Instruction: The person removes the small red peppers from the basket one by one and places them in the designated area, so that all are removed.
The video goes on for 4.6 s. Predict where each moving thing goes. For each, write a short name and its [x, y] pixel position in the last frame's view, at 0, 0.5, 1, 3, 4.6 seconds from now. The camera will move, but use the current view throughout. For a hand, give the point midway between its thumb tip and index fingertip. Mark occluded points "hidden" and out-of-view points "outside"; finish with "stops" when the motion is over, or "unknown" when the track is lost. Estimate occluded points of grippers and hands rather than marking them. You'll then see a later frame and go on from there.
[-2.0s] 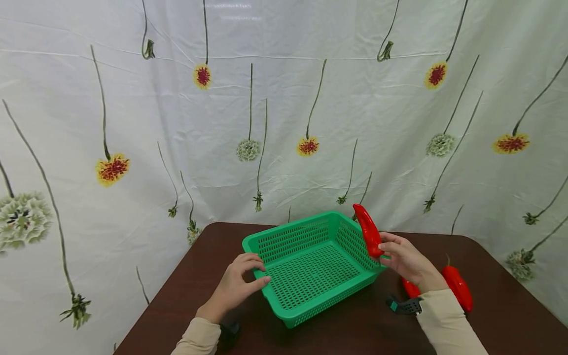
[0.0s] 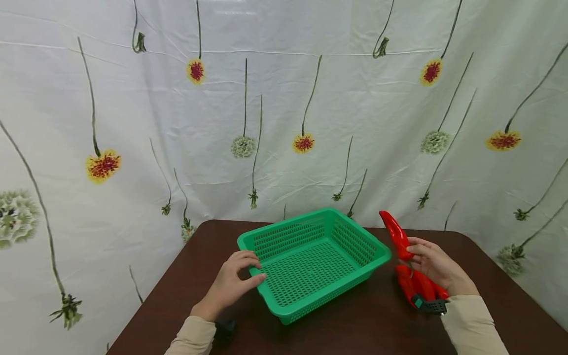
small red pepper: [398, 236] [406, 236] [414, 240] [461, 258] [466, 274]
right hand: [394, 242] [401, 243] [408, 247] [451, 267] [459, 283]

